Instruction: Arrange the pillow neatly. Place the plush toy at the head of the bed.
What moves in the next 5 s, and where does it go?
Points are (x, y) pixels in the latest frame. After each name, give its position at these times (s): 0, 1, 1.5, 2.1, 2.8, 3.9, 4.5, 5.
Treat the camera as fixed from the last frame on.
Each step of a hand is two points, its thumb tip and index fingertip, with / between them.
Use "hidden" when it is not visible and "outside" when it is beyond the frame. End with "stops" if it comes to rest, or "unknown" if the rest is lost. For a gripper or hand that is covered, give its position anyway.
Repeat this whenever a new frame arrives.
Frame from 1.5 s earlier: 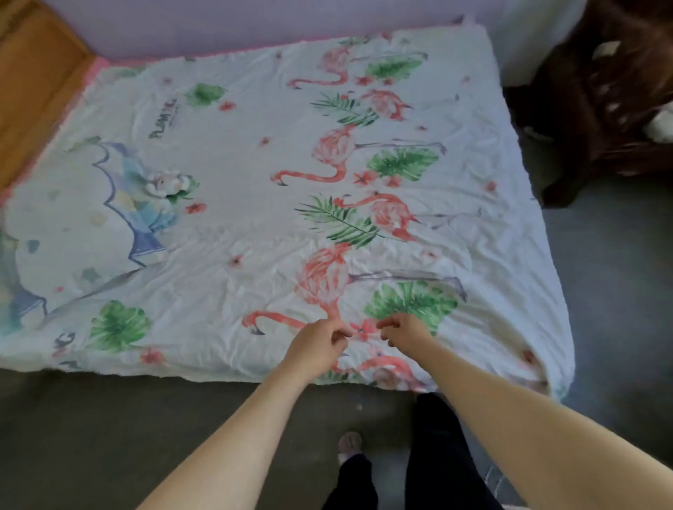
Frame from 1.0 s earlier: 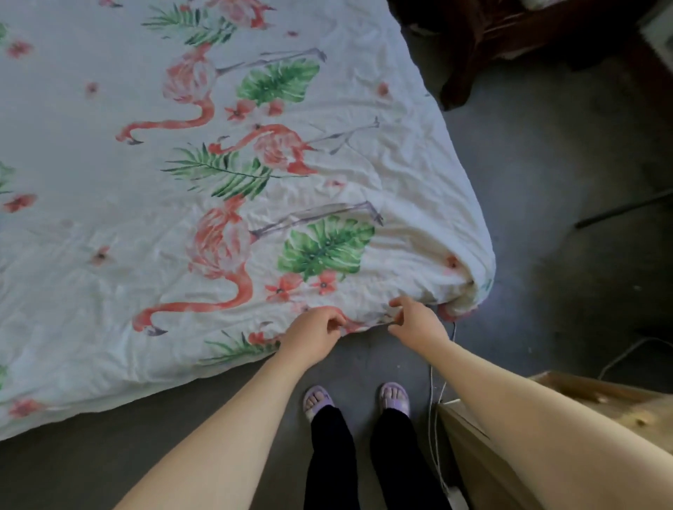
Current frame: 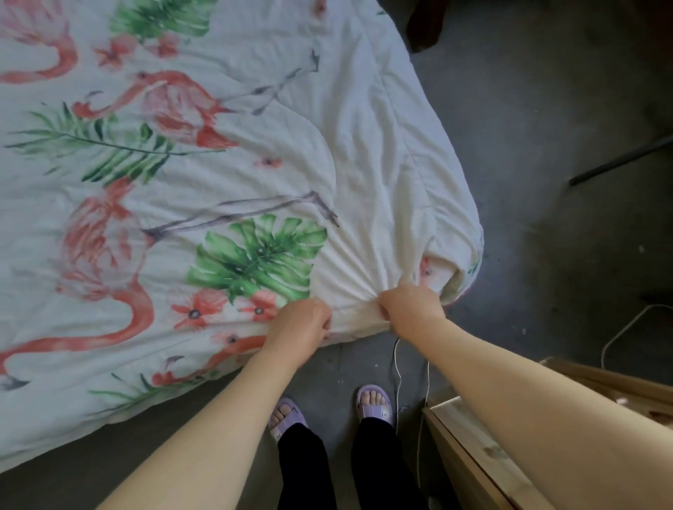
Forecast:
flamingo print quilt: (158, 184) (197, 195) (120, 210) (40, 206) outside stops
left hand: (328, 329)/(324, 326) (375, 325)/(393, 293) (218, 377)/(206, 355) (152, 403)/(152, 391) outside unknown
right hand: (405, 312)/(391, 306) (445, 283)/(441, 268) (306, 356)/(283, 335) (193, 381)/(177, 369) outside outside outside outside

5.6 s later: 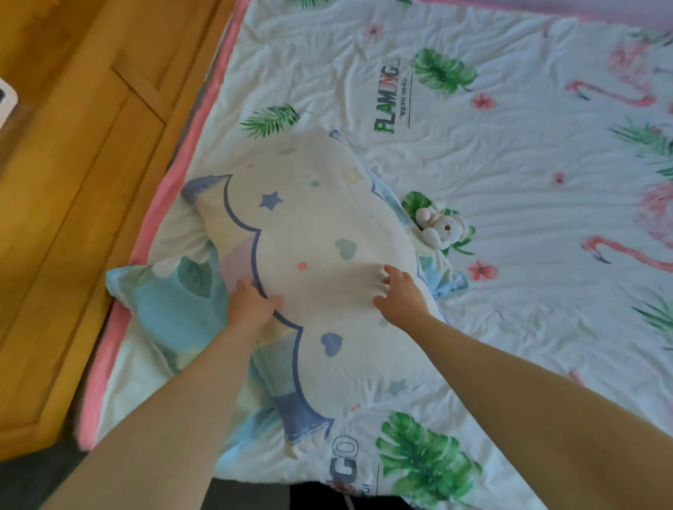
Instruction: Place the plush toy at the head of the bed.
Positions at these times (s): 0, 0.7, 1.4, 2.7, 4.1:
white pillow with stars and hearts: (331, 279) (327, 277) (369, 320) (546, 360) (535, 361)
left hand: (282, 298)/(260, 290) (296, 262)/(255, 277) (412, 310)/(405, 298) outside (494, 326)/(479, 300)
right hand: (376, 297)/(384, 267) (369, 304)/(374, 275) (472, 357)/(495, 290) outside (513, 335)/(521, 310)

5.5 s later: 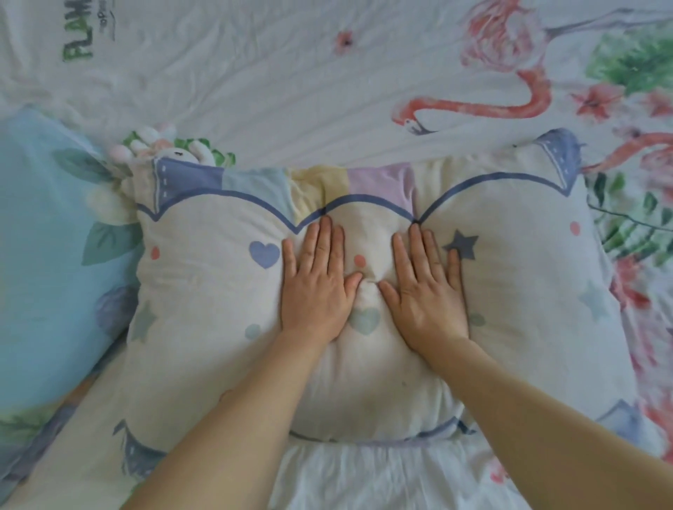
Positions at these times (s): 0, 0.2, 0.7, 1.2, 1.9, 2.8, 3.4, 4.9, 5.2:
white pillow with stars and hearts: (366, 305) (365, 307) (356, 317) (364, 319) (364, 311) (368, 319) (365, 309) hidden hidden
left hand: (359, 270)/(333, 230) (362, 248)/(326, 205) (429, 266)/(403, 221) (437, 238)/(429, 196) (483, 263)/(470, 215) (359, 269)/(328, 230) (357, 242)/(327, 201) unknown
right hand: (383, 277)/(401, 234) (397, 255)/(413, 205) (458, 258)/(482, 221) (505, 230)/(520, 190) (523, 270)/(550, 237) (380, 281)/(407, 236) (396, 273)/(400, 222) unknown

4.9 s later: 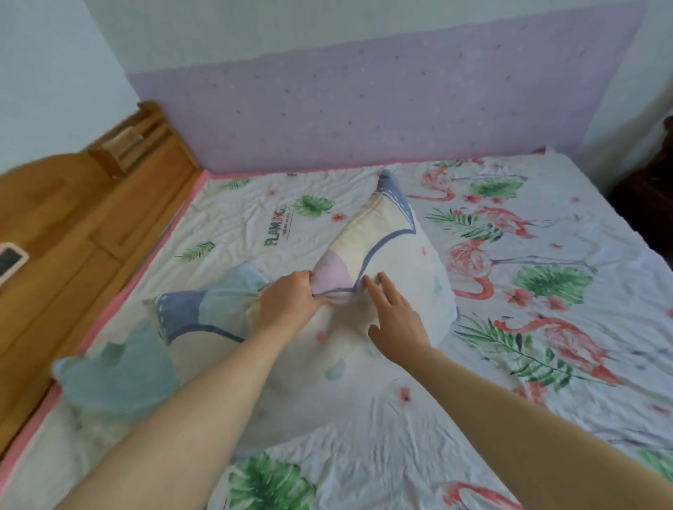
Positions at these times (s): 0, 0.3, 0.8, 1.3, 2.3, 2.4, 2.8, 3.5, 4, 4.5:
white pillow with stars and hearts: (331, 347) (276, 340) (143, 335) (47, 331) outside outside outside outside (48, 240) (106, 204)
left hand: (332, 293)/(313, 283) (254, 275)/(234, 273) (57, 248)/(30, 248) outside outside outside outside outside outside (65, 161)/(54, 164)
right hand: (375, 324)/(366, 274) (336, 317)/(354, 281) (223, 312)/(265, 299) (136, 308)/(198, 295) (71, 304)/(109, 268) (53, 309)/(88, 274) (18, 305)/(57, 270) (46, 274)/(61, 241) (110, 220)/(122, 198) (159, 191)/(170, 172)

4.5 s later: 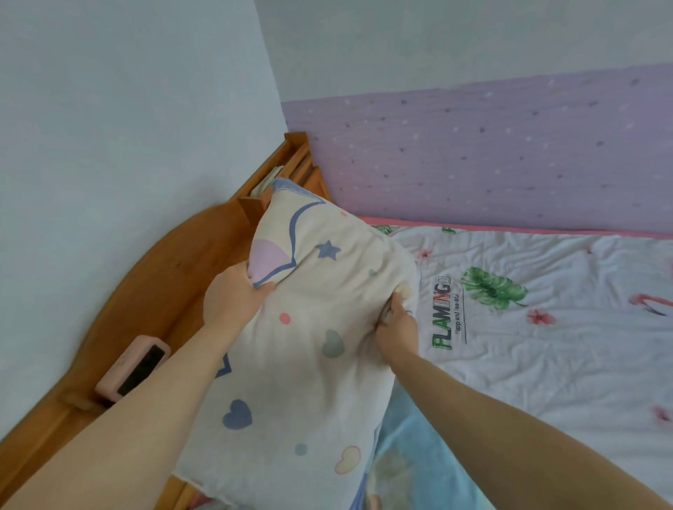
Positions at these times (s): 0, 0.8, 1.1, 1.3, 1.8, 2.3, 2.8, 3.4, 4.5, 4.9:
white pillow with stars and hearts: (316, 343) (353, 284) (326, 276) (321, 269) (337, 254) (342, 259) (342, 259) (341, 257) (346, 265) (352, 267)
left hand: (274, 274)/(255, 272) (307, 229)/(301, 225) (295, 245)/(292, 245) (297, 249)/(295, 250) (315, 242)/(313, 241) (326, 284)/(319, 265) (318, 327)/(326, 297) (316, 310)/(320, 306) (342, 333)/(351, 290) (349, 339)/(354, 292)
right hand: (386, 324)/(397, 287) (431, 267)/(425, 256) (387, 259)/(382, 252) (375, 257)/(377, 248) (384, 244)/(384, 224) (360, 319)/(371, 287) (355, 353)/(349, 314) (350, 321)/(343, 306) (355, 333)/(369, 299) (364, 329)/(370, 304)

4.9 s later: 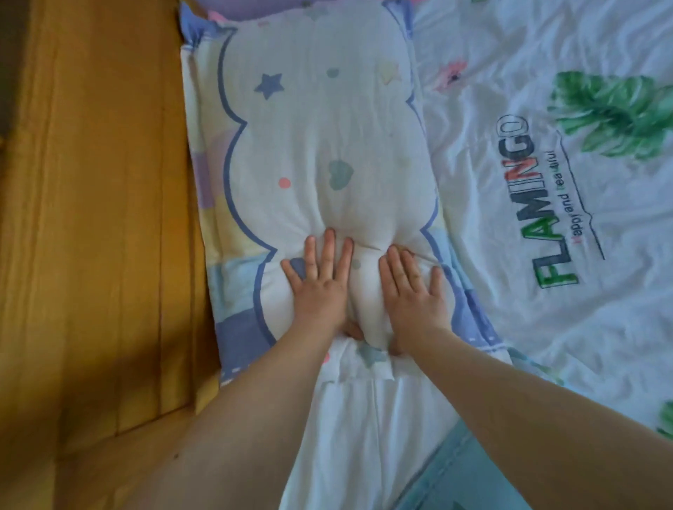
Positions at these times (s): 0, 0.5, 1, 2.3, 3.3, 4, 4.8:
white pillow with stars and hearts: (326, 189) (325, 182) (327, 183) (325, 209) stops
left hand: (369, 332)/(344, 235) (368, 320)/(340, 228) (365, 319)/(342, 228) (350, 434)/(328, 374) outside outside outside
right hand: (391, 302)/(389, 251) (383, 294)/(385, 246) (377, 305)/(384, 244) (431, 401)/(432, 329) outside outside outside

